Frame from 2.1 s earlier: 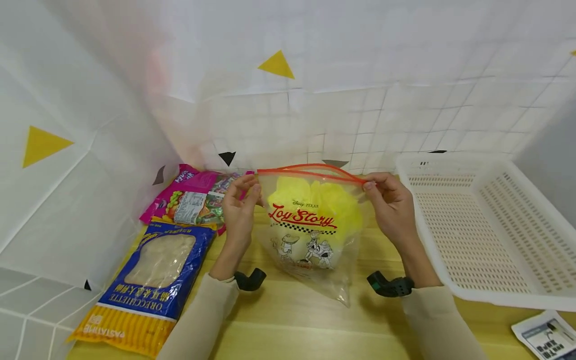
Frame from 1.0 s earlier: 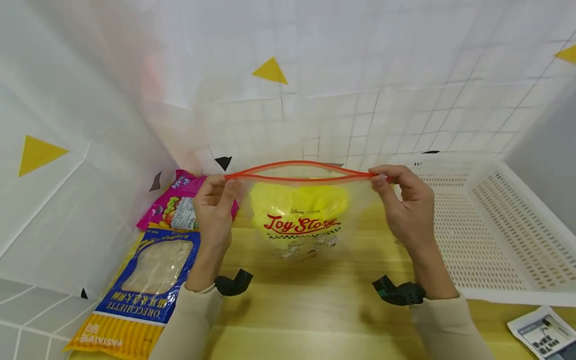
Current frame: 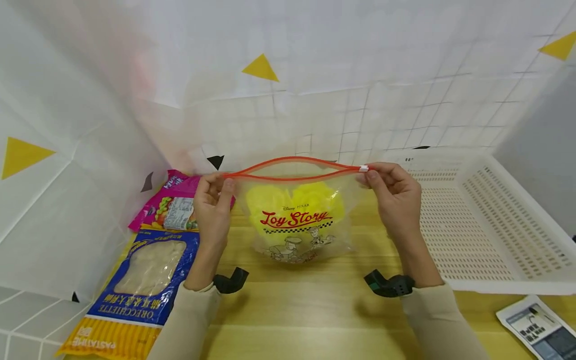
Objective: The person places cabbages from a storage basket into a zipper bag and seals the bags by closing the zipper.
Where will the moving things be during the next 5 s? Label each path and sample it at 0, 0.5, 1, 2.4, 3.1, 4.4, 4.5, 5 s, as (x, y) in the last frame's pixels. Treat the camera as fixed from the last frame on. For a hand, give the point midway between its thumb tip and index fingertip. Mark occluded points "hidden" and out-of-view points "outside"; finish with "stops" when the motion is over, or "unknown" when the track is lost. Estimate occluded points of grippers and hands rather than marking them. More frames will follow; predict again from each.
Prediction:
left hand: (235, 177) (268, 169) (307, 163) (359, 176) (344, 171) (338, 172) stops
right hand: (372, 170) (368, 173) (368, 173) (362, 178) (373, 174) stops

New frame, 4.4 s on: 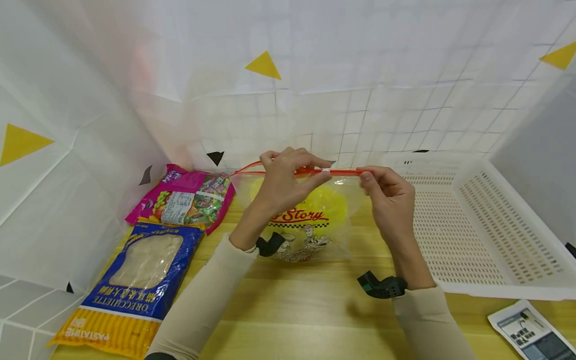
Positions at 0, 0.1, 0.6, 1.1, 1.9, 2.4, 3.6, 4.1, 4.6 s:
left hand: (338, 172) (338, 174) (335, 175) (330, 174) (318, 173) (310, 172) (284, 171) (272, 172) (264, 172)
right hand: (366, 172) (366, 172) (370, 172) (372, 171) (376, 171) stops

